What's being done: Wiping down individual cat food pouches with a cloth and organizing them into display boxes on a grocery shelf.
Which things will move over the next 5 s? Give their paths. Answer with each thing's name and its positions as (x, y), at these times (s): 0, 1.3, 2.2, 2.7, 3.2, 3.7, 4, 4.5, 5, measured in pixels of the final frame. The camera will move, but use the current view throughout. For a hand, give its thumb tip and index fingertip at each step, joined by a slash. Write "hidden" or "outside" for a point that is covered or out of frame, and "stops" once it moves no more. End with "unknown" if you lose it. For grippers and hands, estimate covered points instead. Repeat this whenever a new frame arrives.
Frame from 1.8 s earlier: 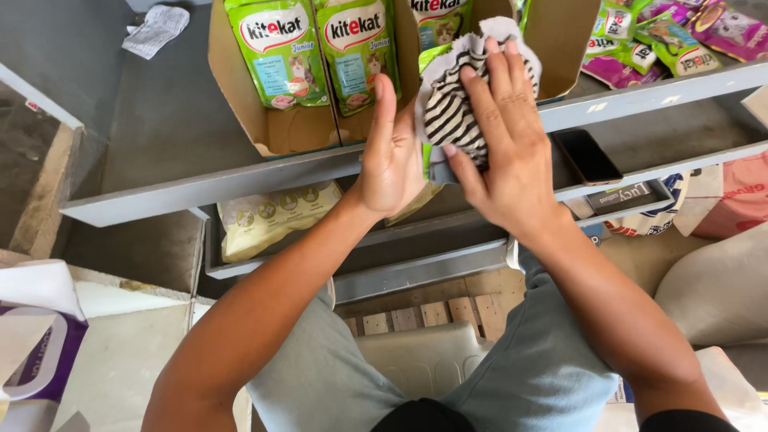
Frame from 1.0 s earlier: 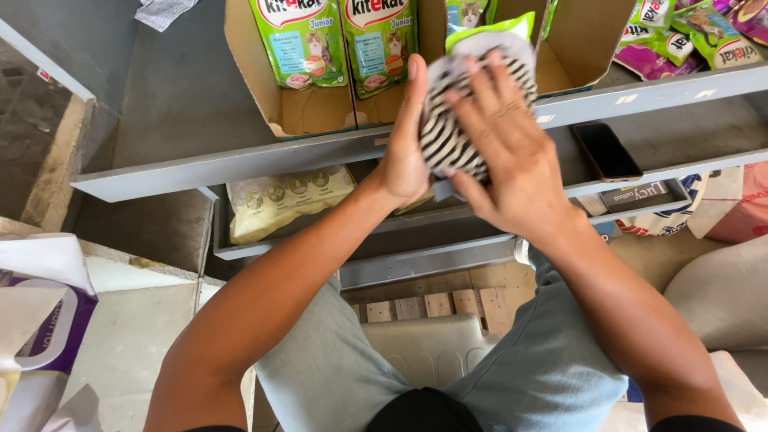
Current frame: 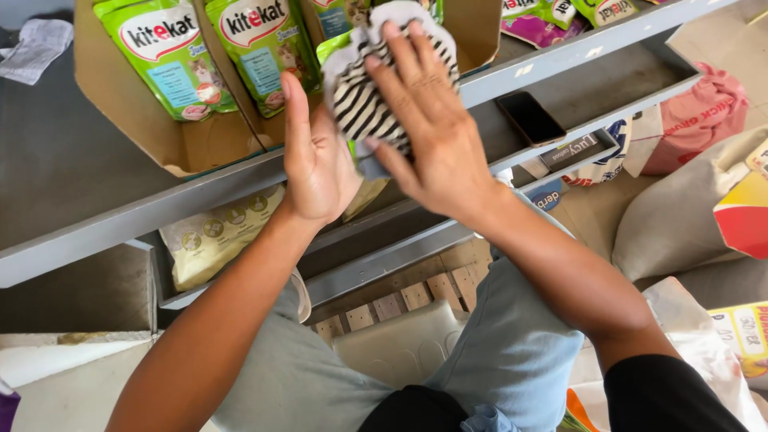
black-and-white striped cloth: (384, 86) (374, 126) (382, 95) (375, 107) (366, 107) (377, 108) (372, 108) (368, 128) (369, 117)
green Kitekat cat food pouch: (378, 90) (383, 100) (376, 98) (384, 92) (369, 83) (344, 74) (350, 81) (356, 76) (348, 78)
left hand: (276, 85)/(372, 47) (306, 76)/(393, 81) (296, 81)/(377, 64) (298, 75)/(383, 62) (279, 74)/(369, 59) (291, 70)/(342, 41) (307, 71)/(359, 50) (314, 71)/(367, 55) (305, 71)/(359, 49)
right hand: (373, 144)/(379, 63) (373, 188)/(347, 123) (377, 143)/(364, 74) (366, 166)/(352, 93) (371, 166)/(349, 98) (375, 161)/(361, 89) (383, 163)/(362, 98) (369, 191)/(338, 135) (382, 172)/(353, 113)

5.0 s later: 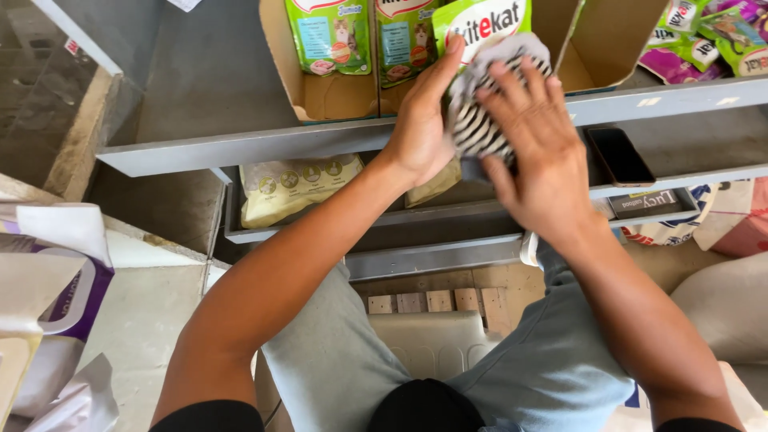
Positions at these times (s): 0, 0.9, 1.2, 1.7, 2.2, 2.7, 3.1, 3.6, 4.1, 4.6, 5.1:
black-and-white striped cloth: (494, 102) (475, 138) (506, 102) (478, 126) (508, 102) (479, 132) (533, 83) (523, 80) (509, 108) (526, 84) (501, 107)
green Kitekat cat food pouch: (482, 60) (463, 49) (460, 42) (454, 41) (455, 42) (464, 42) (458, 53) (513, 76) (520, 93) (512, 94) (504, 72)
left hand: (449, 44)/(500, 35) (427, 26)/(494, 19) (418, 19)/(486, 6) (409, 18)/(481, 1) (415, 17)/(486, 9) (419, 22)/(488, 8) (423, 22)/(484, 7) (437, 48)/(526, 33) (452, 61)/(529, 68) (446, 59)/(520, 55) (432, 47)/(515, 53)
right hand: (487, 159)/(484, 94) (467, 202)/(448, 143) (487, 165)/(487, 98) (472, 185)/(456, 125) (494, 159)/(496, 91) (471, 199)/(453, 140) (533, 125)/(545, 62) (504, 132)/(534, 55) (485, 173)/(490, 102) (503, 134)/(521, 59) (484, 168)/(488, 97)

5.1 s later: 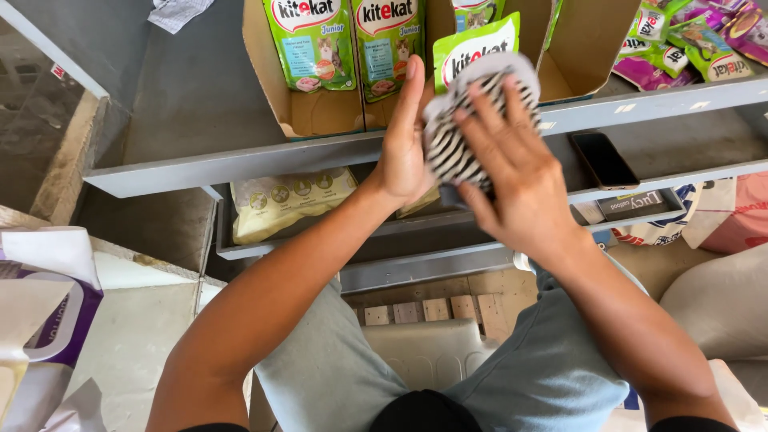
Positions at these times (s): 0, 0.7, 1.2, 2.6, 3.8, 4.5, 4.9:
black-and-white striped cloth: (475, 122) (468, 124) (471, 120) (467, 128) (564, 106) (482, 115) (478, 125)
green Kitekat cat food pouch: (476, 89) (463, 80) (459, 81) (469, 89) (486, 99) (486, 103) (490, 106)
left hand: (406, 68)/(487, 70) (421, 67)/(482, 61) (429, 67)/(479, 59) (424, 66)/(489, 73) (461, 82)/(496, 88) (420, 81)/(497, 80) (418, 79)/(502, 86)
right hand: (463, 181)/(462, 114) (460, 187)/(448, 123) (470, 178)/(456, 122) (462, 191)/(446, 135) (528, 114)/(533, 118) (463, 173)/(473, 99) (463, 180)/(461, 117)

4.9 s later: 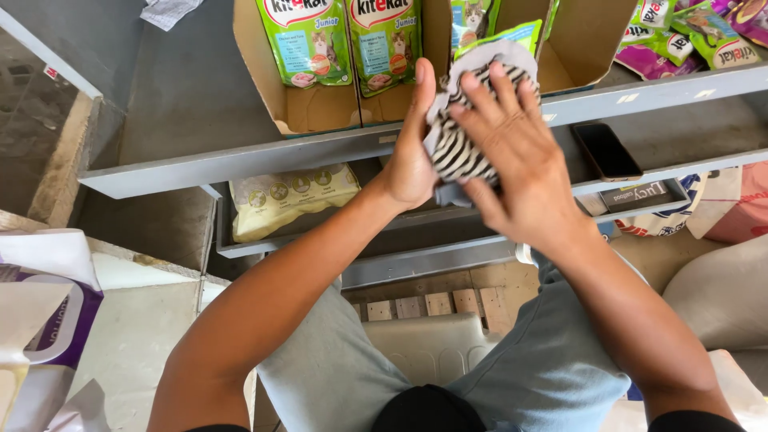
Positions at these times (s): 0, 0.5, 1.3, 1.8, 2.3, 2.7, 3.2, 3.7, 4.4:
black-and-white striped cloth: (478, 116) (506, 87) (482, 116) (497, 103) (492, 108) (471, 132) (490, 105) (476, 131) (467, 138)
green Kitekat cat food pouch: (490, 96) (492, 89) (492, 96) (499, 93) (496, 99) (480, 77) (475, 76) (480, 83) (458, 66)
left hand: (415, 70)/(502, 75) (408, 60)/(505, 62) (417, 68)/(501, 71) (420, 68)/(506, 74) (423, 69)/(506, 68) (409, 55)/(484, 63) (424, 58)/(479, 50) (437, 70)/(484, 73) (420, 56)/(476, 50)
right hand: (462, 173)/(459, 108) (492, 132)/(513, 68) (466, 180)/(464, 110) (483, 157)/(491, 83) (468, 169)/(473, 94) (457, 197)/(445, 134) (478, 160)/(483, 93) (460, 199)/(443, 141) (458, 202)/(436, 146)

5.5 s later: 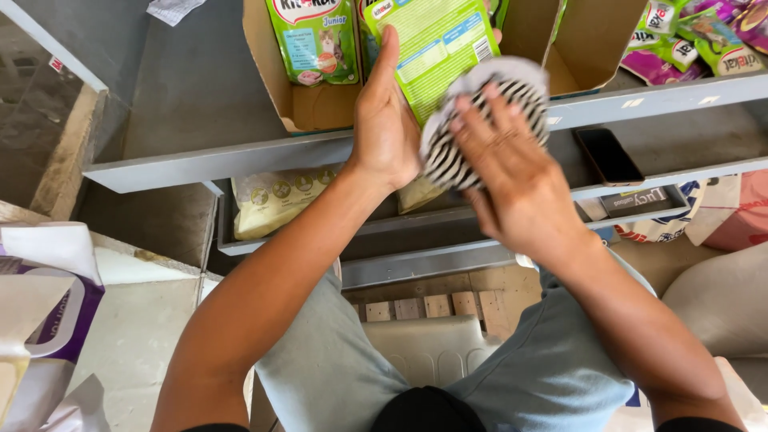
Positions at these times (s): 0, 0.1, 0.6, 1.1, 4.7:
black-and-white striped cloth: (482, 122) (477, 122) (504, 111) (496, 109) (545, 136)
green Kitekat cat food pouch: (437, 55) (436, 51) (506, 99) (503, 95) outside
left hand: (383, 27)/(466, 18) (384, 26)/(462, 20) (461, 89)/(505, 72) (433, 67)/(510, 70) (578, 9)/(573, 6)
right hand: (469, 189)/(457, 125) (477, 182)/(458, 119) (488, 164)/(490, 97) (480, 164)/(484, 94) (535, 154)/(555, 75)

